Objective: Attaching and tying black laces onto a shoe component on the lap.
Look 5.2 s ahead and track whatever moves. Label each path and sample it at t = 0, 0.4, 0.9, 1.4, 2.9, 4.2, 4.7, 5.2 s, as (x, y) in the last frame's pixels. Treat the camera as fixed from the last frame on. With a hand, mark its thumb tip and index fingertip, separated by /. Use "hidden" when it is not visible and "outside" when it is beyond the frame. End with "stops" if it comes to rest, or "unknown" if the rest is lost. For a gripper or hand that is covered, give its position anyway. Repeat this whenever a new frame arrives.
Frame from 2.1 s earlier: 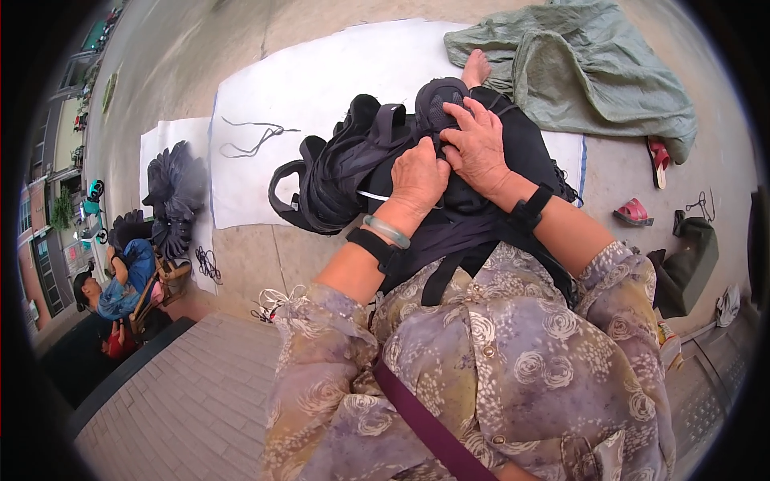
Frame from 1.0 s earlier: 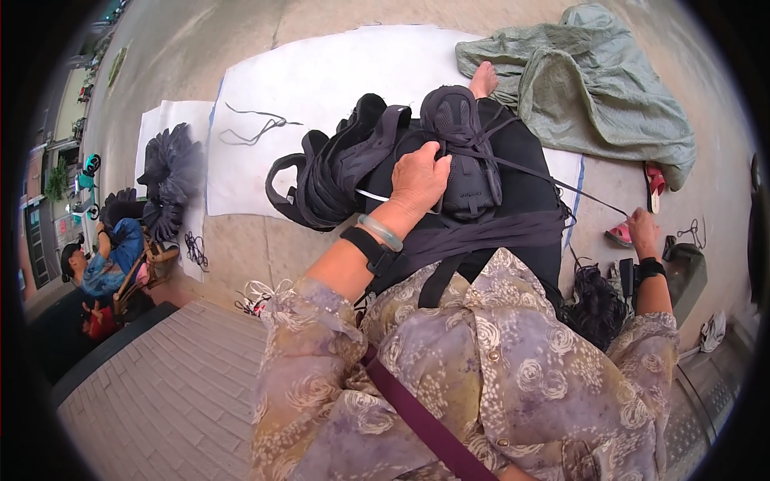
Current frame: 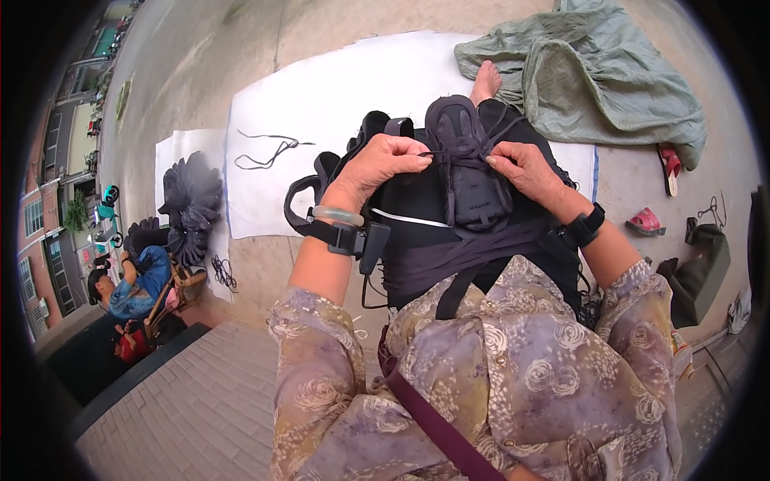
black shoelace: (462, 155) (477, 154) (479, 159) (477, 152) (467, 150) (466, 154) (479, 159) (466, 152)
left hand: (427, 162)/(417, 169) (431, 170)/(420, 168) (454, 165)/(443, 151) (471, 163)/(466, 156) (467, 162)/(459, 164) (369, 202)/(366, 196) (464, 176)/(457, 151) (458, 163)/(442, 165)
right hand: (489, 162)/(496, 164) (580, 145)/(584, 150) (546, 184)/(549, 160) (484, 171)/(484, 154) (482, 164)/(475, 153) (499, 130)/(501, 114) (503, 150)/(506, 164) (480, 154)/(497, 159)

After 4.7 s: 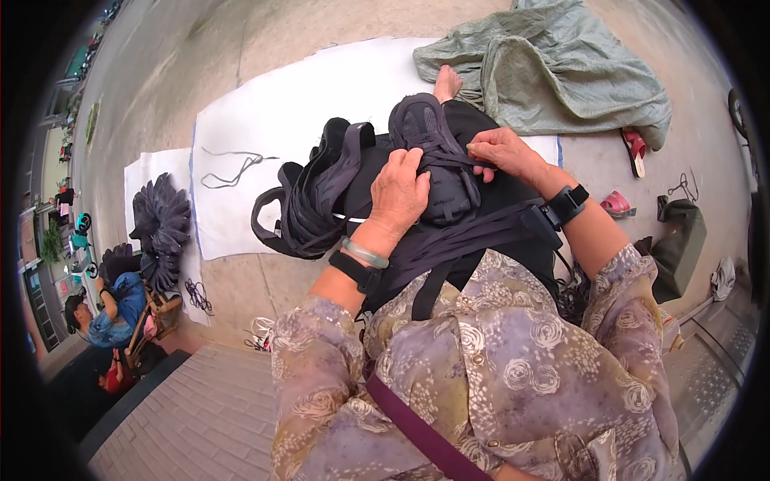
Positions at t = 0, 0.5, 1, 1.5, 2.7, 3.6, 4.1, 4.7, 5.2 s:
black shoelace: (440, 156) (429, 151) (422, 162) (421, 161) (436, 149) (428, 150) stops
left hand: (427, 174)/(418, 150) (420, 162)/(405, 166) (364, 202)/(348, 213) (317, 212)/(311, 227) (164, 309)/(165, 310) (383, 142)/(392, 155) (379, 160)/(386, 171) (391, 153)/(394, 163) (396, 152)/(400, 162)
right hand: (464, 145)/(469, 159) (442, 152)/(459, 156) (442, 149)/(452, 148) (460, 165)/(468, 159) (720, 168)/(721, 158) (454, 130)/(447, 132) (450, 145)/(451, 144) (444, 153)/(454, 147) (451, 166)/(456, 152)

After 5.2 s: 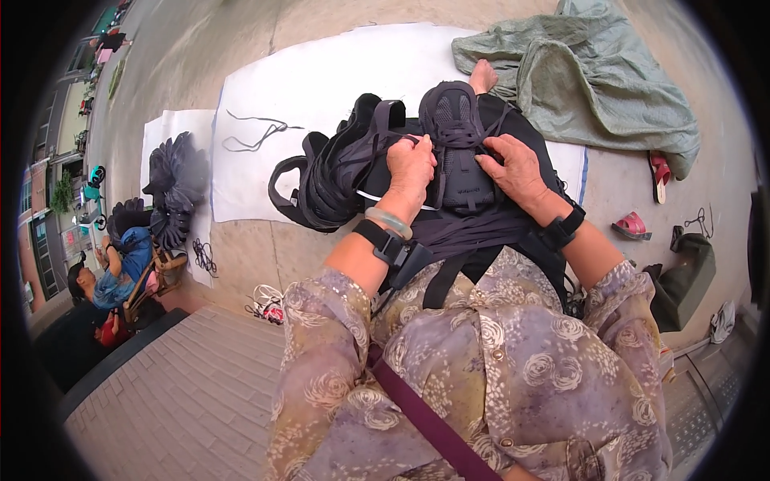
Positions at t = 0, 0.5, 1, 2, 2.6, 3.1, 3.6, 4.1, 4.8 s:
dark grey shoe upper: (458, 149) (461, 147) (456, 131) (466, 145) (415, 157) (482, 139) (489, 130) (504, 141) (500, 143)
black shoelace: (457, 138) (457, 139) (449, 142) (467, 146) (417, 148) (483, 131) (479, 127) (510, 135) (516, 143)
left hand: (427, 136)/(430, 147) (441, 145)/(438, 156) (461, 171)/(444, 150) (446, 164)/(441, 144) (548, 472)/(577, 463) (438, 126)/(442, 119) (409, 130)/(414, 111) (413, 114)/(428, 124) (470, 146)/(467, 140)
right hand: (480, 159)/(486, 145) (486, 158)/(489, 145) (469, 159)/(465, 148) (529, 161)/(531, 157) (571, 175)/(578, 160) (493, 156)/(493, 148) (487, 153)/(488, 153) (557, 159)/(561, 159) (492, 170)/(500, 140)

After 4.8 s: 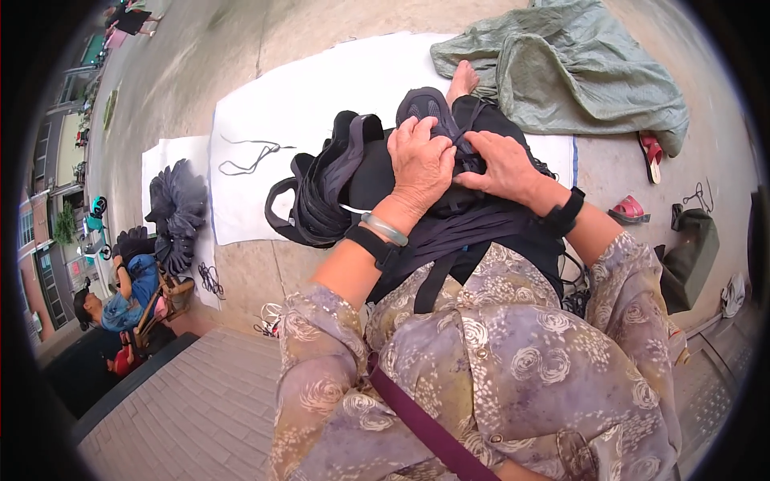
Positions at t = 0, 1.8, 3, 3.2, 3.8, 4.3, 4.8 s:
dark grey shoe upper: (443, 147) (449, 152) (448, 152) (447, 154) (446, 154) (456, 158) (472, 162)
black shoelace: (458, 144) (441, 148) (458, 151) (453, 154) (441, 156) (451, 168) (509, 163)
left hand: (447, 150)/(444, 145) (289, 241)/(280, 239) (438, 186)/(443, 156) (427, 171)/(418, 165) (324, 212)/(328, 208) (346, 203)/(351, 194) (410, 145)/(405, 139)
right hand: (473, 171)/(478, 141) (477, 146)/(475, 126) (473, 145)/(500, 146) (463, 145)/(498, 148) (455, 135)/(462, 146) (432, 130)/(432, 139) (637, 46)/(613, 29)

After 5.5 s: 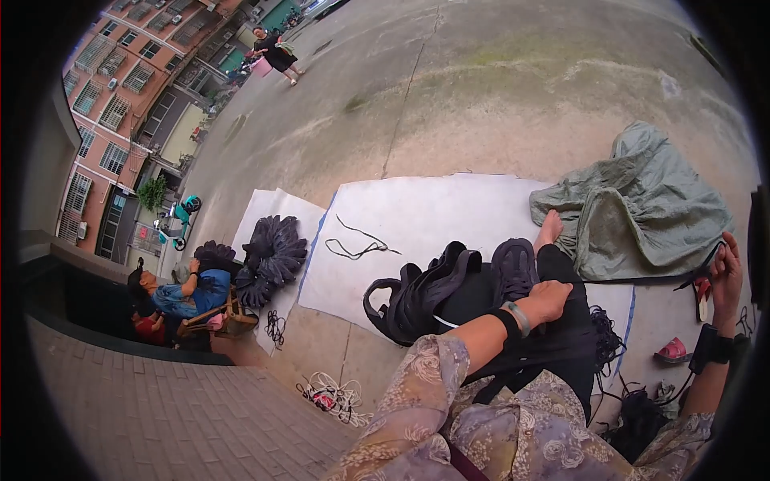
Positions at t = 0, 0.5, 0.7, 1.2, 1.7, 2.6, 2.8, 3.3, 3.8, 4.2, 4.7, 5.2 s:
dark grey shoe upper: (515, 277) (521, 296) (520, 287) (519, 290) (518, 298) (521, 292) (521, 292) (521, 292) (521, 292) (521, 292) (521, 292) (524, 287)
black shoelace: (517, 281) (524, 289) (514, 286) (508, 303) (505, 318) (493, 325) (522, 288) (516, 297) (523, 289) (517, 288) (519, 286) (525, 284)
left hand: (561, 301)/(565, 288) (565, 228)/(577, 229) (388, 171)/(400, 159) (234, 205)/(234, 201) (241, 210)/(242, 205) (434, 241)/(458, 238) (488, 339)/(503, 349) (505, 269)/(517, 259) (390, 241)/(395, 225) (284, 205)/(282, 200) (352, 227)/(356, 224) (511, 295)/(511, 290)

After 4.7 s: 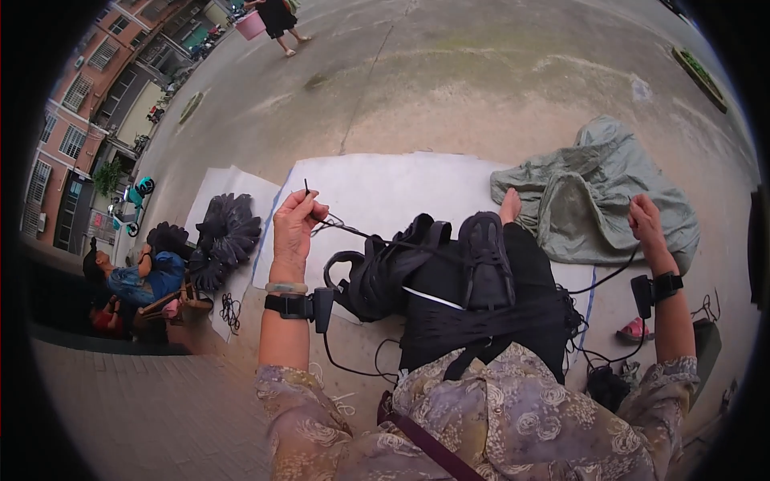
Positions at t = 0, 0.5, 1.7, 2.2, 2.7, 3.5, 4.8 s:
left hand: (311, 196)/(315, 193) (474, 269)/(474, 264) (473, 282)/(471, 277) (474, 283)/(471, 280) (474, 280)/(471, 278) (473, 278)/(471, 275) (466, 279)/(467, 274)
right hand: (632, 204)/(632, 209) (507, 264)/(506, 265) (502, 294)/(510, 287) (504, 292)/(510, 286) (502, 293)/(510, 288) (494, 302)/(507, 289) (511, 256)/(508, 253)

